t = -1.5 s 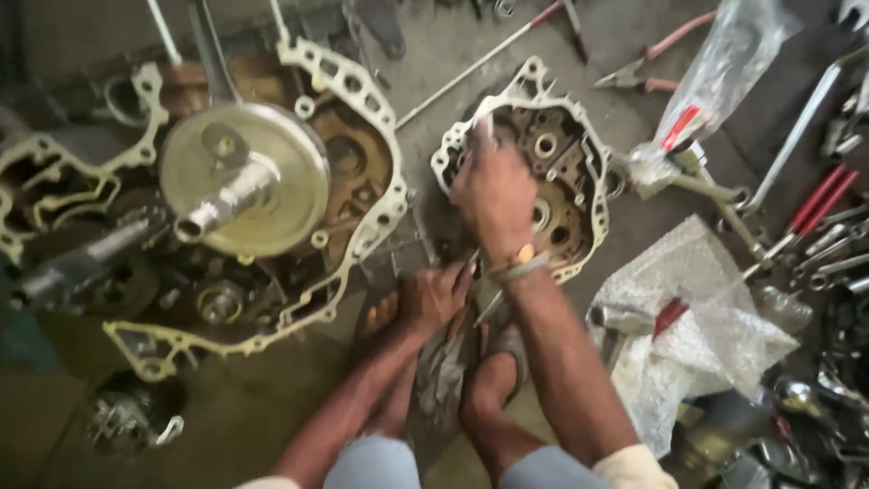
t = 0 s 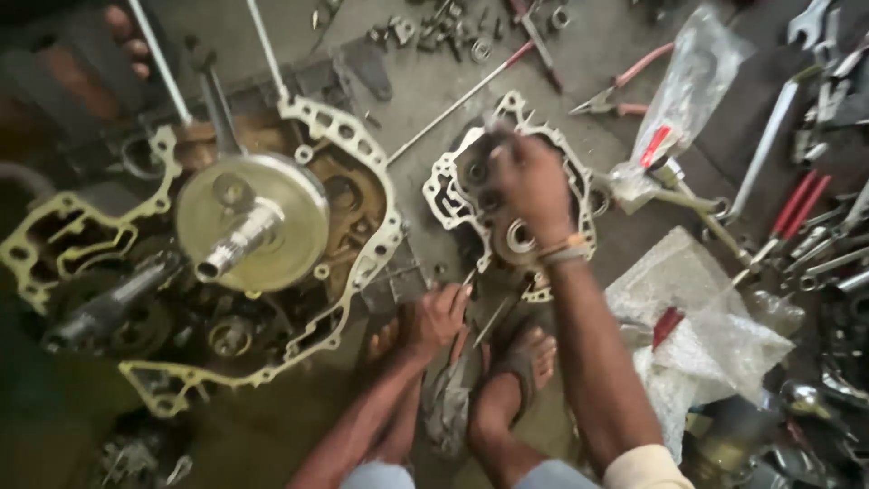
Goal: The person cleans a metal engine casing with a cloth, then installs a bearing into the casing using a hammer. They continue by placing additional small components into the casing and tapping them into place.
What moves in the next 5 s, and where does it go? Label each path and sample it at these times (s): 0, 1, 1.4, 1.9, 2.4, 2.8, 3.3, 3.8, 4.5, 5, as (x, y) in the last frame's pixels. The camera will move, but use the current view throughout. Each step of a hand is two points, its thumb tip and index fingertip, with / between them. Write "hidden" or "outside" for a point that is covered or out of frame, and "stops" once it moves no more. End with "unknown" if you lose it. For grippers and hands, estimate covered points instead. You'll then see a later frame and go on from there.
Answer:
small metal engine casing half: (511, 201) (515, 235) (512, 238) (513, 230) (510, 241) (505, 245) (499, 246) stops
flat metal scraper blade: (500, 130) (506, 122) (522, 156) (540, 141) (514, 164) (515, 164) (502, 172) (502, 181) (539, 170) (538, 176)
left hand: (463, 302)/(467, 293) (464, 325)/(463, 308) (463, 324)/(458, 322) (472, 320)/(465, 320) (481, 332)/(475, 335) (474, 338)/(471, 338) stops
right hand: (500, 161)/(502, 124) (505, 150)/(509, 139) (515, 171)/(516, 159) (522, 146)/(537, 153) (500, 164)/(512, 174) (502, 167)/(517, 177) (497, 174)/(510, 191) (500, 177)/(506, 192) (487, 167)/(499, 168) (480, 171)/(499, 160)

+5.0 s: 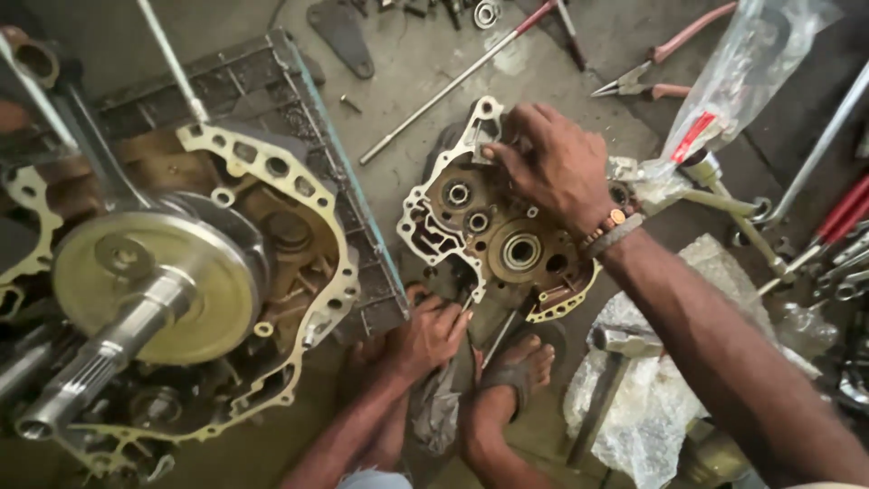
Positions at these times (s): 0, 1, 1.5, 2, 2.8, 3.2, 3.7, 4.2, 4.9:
flat metal scraper blade: (557, 158) (554, 155) (551, 158) (542, 155) (550, 161) (582, 149) (550, 143) (531, 142) (534, 146)
right hand: (486, 148)/(512, 133) (487, 154)/(503, 141) (487, 156)/(502, 139) (470, 156)/(495, 146) (483, 158)/(512, 149) (505, 150)/(530, 142) (532, 147)/(549, 122) (512, 162)/(502, 118) (513, 158)/(509, 119)

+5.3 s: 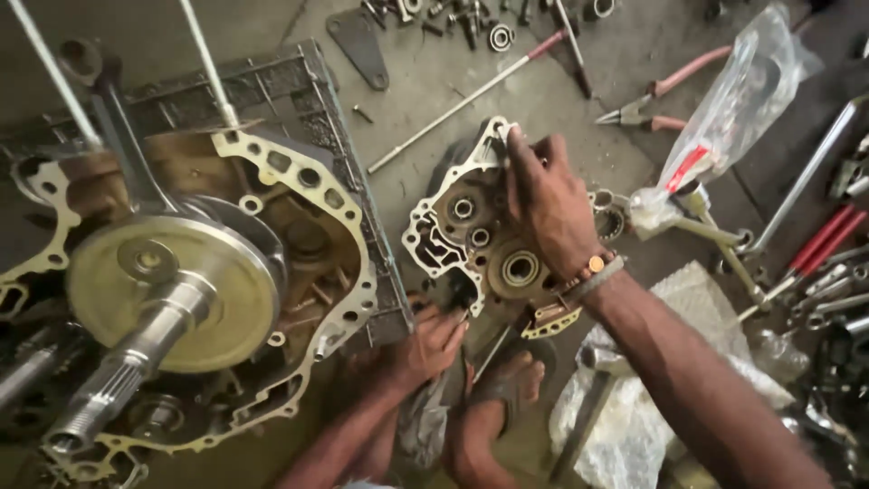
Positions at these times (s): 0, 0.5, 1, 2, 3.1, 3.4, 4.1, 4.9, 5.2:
small metal engine casing half: (502, 234) (508, 236) (505, 230) (493, 212) (497, 218) (502, 224) (496, 226) (502, 233) (502, 241)
flat metal scraper blade: (532, 158) (535, 135) (530, 162) (548, 107) (543, 117) (570, 101) (578, 96) (545, 90) (568, 95)
left hand: (461, 326)/(459, 324) (463, 329)/(464, 327) (460, 324)/(459, 311) (444, 316)/(448, 307) (445, 317)/(450, 310) (451, 321)/(455, 315) (449, 318)/(449, 304) (457, 324)/(456, 314) (454, 331)/(456, 319)
right hand: (510, 168)/(509, 125) (524, 153)/(524, 112) (512, 157)/(509, 133) (534, 116)/(530, 90) (541, 122)/(532, 100) (543, 112)/(550, 79) (522, 138)/(494, 120) (519, 139)/(483, 121) (523, 132)/(484, 131)

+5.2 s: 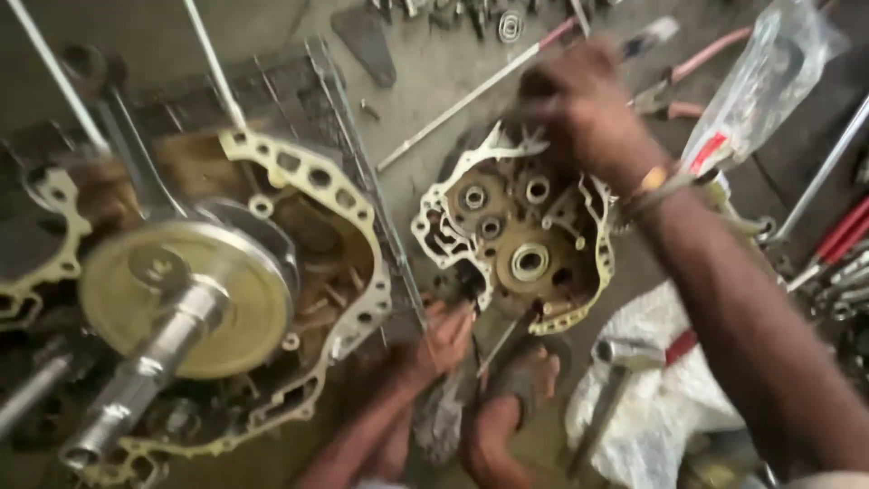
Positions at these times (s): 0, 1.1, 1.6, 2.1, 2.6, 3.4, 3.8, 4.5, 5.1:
small metal engine casing half: (515, 225) (511, 224) (513, 220) (514, 215) stops
flat metal scraper blade: (597, 71) (571, 89) (582, 91) (572, 95) (564, 92) (554, 100) (558, 96) (543, 110) (536, 120)
right hand: (546, 110)/(507, 108) (534, 124)/(510, 118) (541, 141)/(516, 127) (507, 159)/(484, 150) (501, 151)/(481, 143) (502, 165)/(479, 155) (495, 161)/(478, 155) (480, 187)/(446, 179) (488, 182)/(460, 174)

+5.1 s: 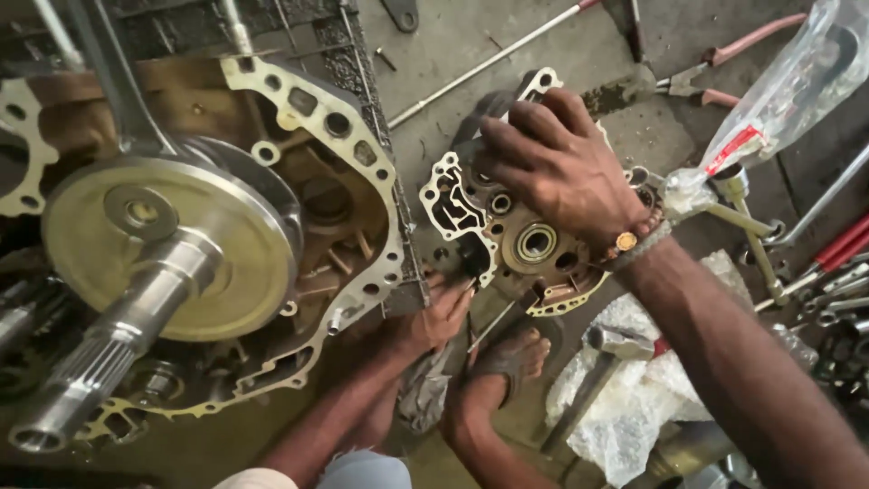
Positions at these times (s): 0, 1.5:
flat metal scraper blade: (570, 109) (571, 128)

